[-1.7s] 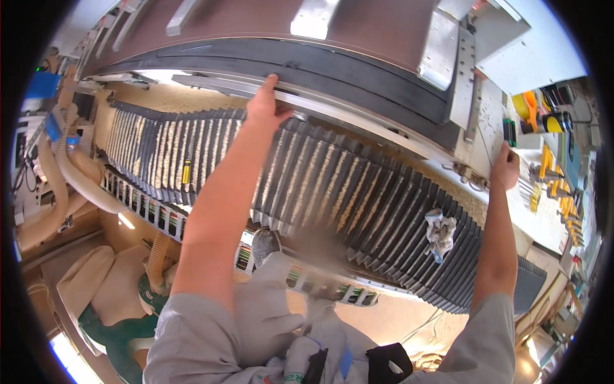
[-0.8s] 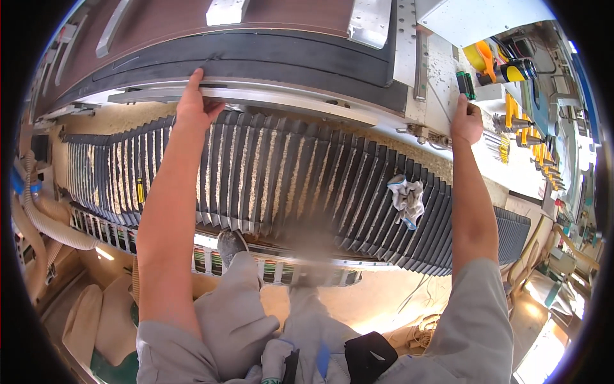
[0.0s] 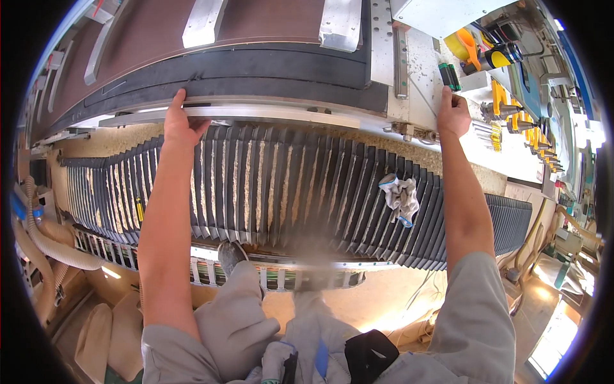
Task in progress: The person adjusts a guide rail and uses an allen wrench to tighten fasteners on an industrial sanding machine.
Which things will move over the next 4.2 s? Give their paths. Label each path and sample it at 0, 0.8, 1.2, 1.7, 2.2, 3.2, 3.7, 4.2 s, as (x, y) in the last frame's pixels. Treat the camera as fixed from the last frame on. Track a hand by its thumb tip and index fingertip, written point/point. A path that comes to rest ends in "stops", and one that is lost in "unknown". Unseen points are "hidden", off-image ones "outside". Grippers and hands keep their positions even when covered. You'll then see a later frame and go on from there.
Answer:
long aluminum guide rail: (232, 112) (233, 112) (227, 110) (217, 95) (216, 78) (204, 82) (213, 79) (216, 82)
small black bolt: hidden hidden hidden hidden (206, 105) (209, 94) (211, 88) (215, 93)
left hand: (183, 86)/(194, 98) (186, 89)/(193, 99) (182, 89)/(195, 99) (179, 116)/(203, 99) (199, 121)/(210, 102) (187, 93)/(197, 92) (224, 95)/(224, 89) (219, 95)/(221, 91)
right hand: (446, 86)/(450, 98) (445, 87)/(450, 99) (449, 85)/(453, 96) (341, 97)/(354, 78) (259, 99)/(245, 70) (257, 98)/(248, 72) (255, 99)/(242, 74) (257, 102)/(243, 75)

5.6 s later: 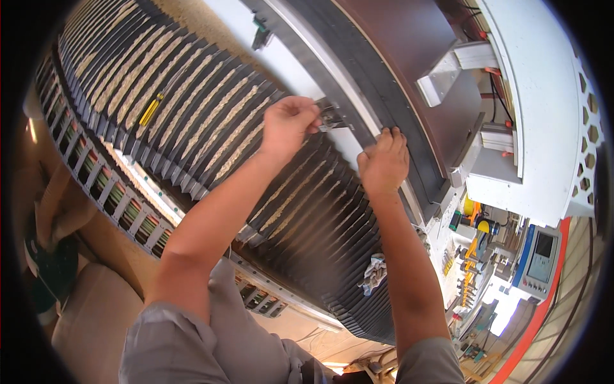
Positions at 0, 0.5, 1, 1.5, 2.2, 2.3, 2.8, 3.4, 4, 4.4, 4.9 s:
long aluminum guide rail: (357, 113) (354, 113) (355, 112) (355, 110) (356, 109) (354, 108) (354, 109) (355, 109) (363, 108) (367, 96) (368, 93)
small black bolt: hidden (337, 110) (339, 108) (337, 106) (339, 107) (337, 107) (338, 107) (338, 108) (347, 103) (343, 103) (348, 101)
left hand: (321, 105)/(321, 103) (337, 109)/(337, 108) (338, 107)/(336, 108) (336, 106)/(336, 111) (338, 110)/(338, 114) (337, 111)/(336, 113) (341, 112)/(337, 115) (339, 109)/(341, 118) (343, 106)/(340, 111) stops

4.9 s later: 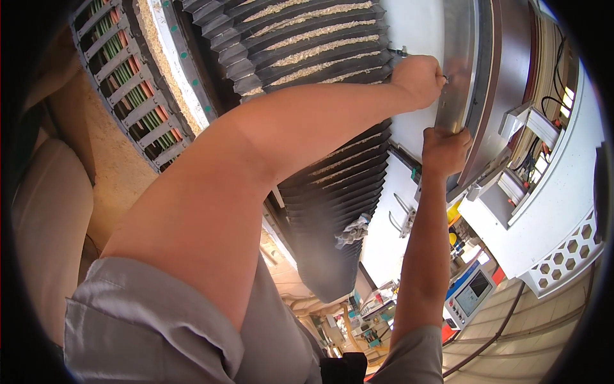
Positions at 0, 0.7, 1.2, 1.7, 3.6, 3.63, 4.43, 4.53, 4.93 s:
long aluminum guide rail: (459, 83) (465, 89) (468, 89) (475, 93) (479, 90) (480, 90) (482, 95) (483, 95) (484, 105)
small black bolt: (445, 78) (445, 80) (443, 79) (440, 78) (436, 78) (437, 79) (435, 81) (432, 80) hidden
left hand: (443, 81)/(435, 81) (443, 83)/(437, 81) (440, 83)/(436, 80) (441, 84)/(439, 76) (438, 81)/(428, 79) (441, 79)/(430, 76) (436, 85)/(427, 77) (435, 92)/(424, 82) (434, 80)/(422, 74)
right hand: (437, 129)/(465, 127) (436, 129)/(462, 127) (437, 130)/(461, 126) (432, 129)/(459, 125) (434, 129)/(456, 124) (434, 129)/(456, 124) (432, 130)/(455, 125) (431, 131)/(455, 126) (422, 129)/(451, 122)

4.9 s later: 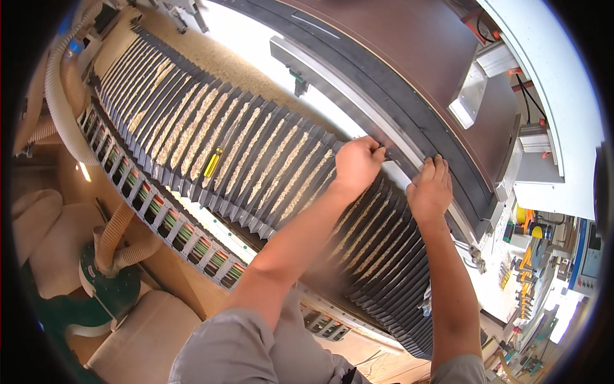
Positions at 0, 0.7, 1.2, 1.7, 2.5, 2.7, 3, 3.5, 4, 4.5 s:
long aluminum guide rail: (395, 146) (403, 145) (391, 138) (384, 150) (384, 150) (396, 156) (397, 154) (402, 155) (404, 155) hidden
small black bolt: (386, 156) (383, 159) (381, 157) (387, 158) (394, 166) stops
left hand: (383, 146)/(374, 148) (378, 148)/(373, 151) (379, 143)/(377, 151) (381, 148)/(379, 150) (395, 170)/(396, 172) (400, 167)/(401, 170) (398, 167)/(399, 172) (391, 160)/(397, 168) (399, 166)/(399, 174) (393, 161)/(396, 170)
right hand: (416, 183)/(430, 157) (418, 177)/(428, 158) (412, 155)/(430, 137) (429, 128)/(434, 129) (423, 176)/(424, 166) (439, 165)/(442, 159) stops

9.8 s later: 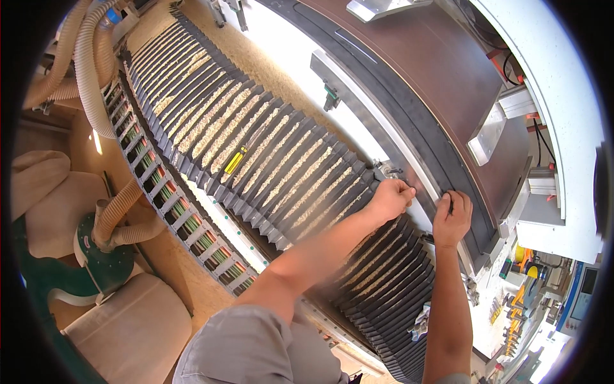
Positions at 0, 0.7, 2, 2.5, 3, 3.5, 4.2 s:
long aluminum guide rail: (418, 176) (416, 171) (417, 170) (416, 168) (417, 170) (417, 170) (400, 175)
left hand: (416, 189)/(412, 199) (414, 192)/(409, 196) (414, 194)/(405, 194) (415, 192)/(407, 189) (413, 191)/(406, 190) (410, 191)/(400, 192) (408, 195)/(402, 197)
right hand: (449, 195)/(451, 192) (429, 210)/(443, 207) (432, 208)/(443, 207) (431, 207)/(442, 206) (430, 208)/(442, 207) (430, 207)/(442, 206) (458, 195)/(468, 182)

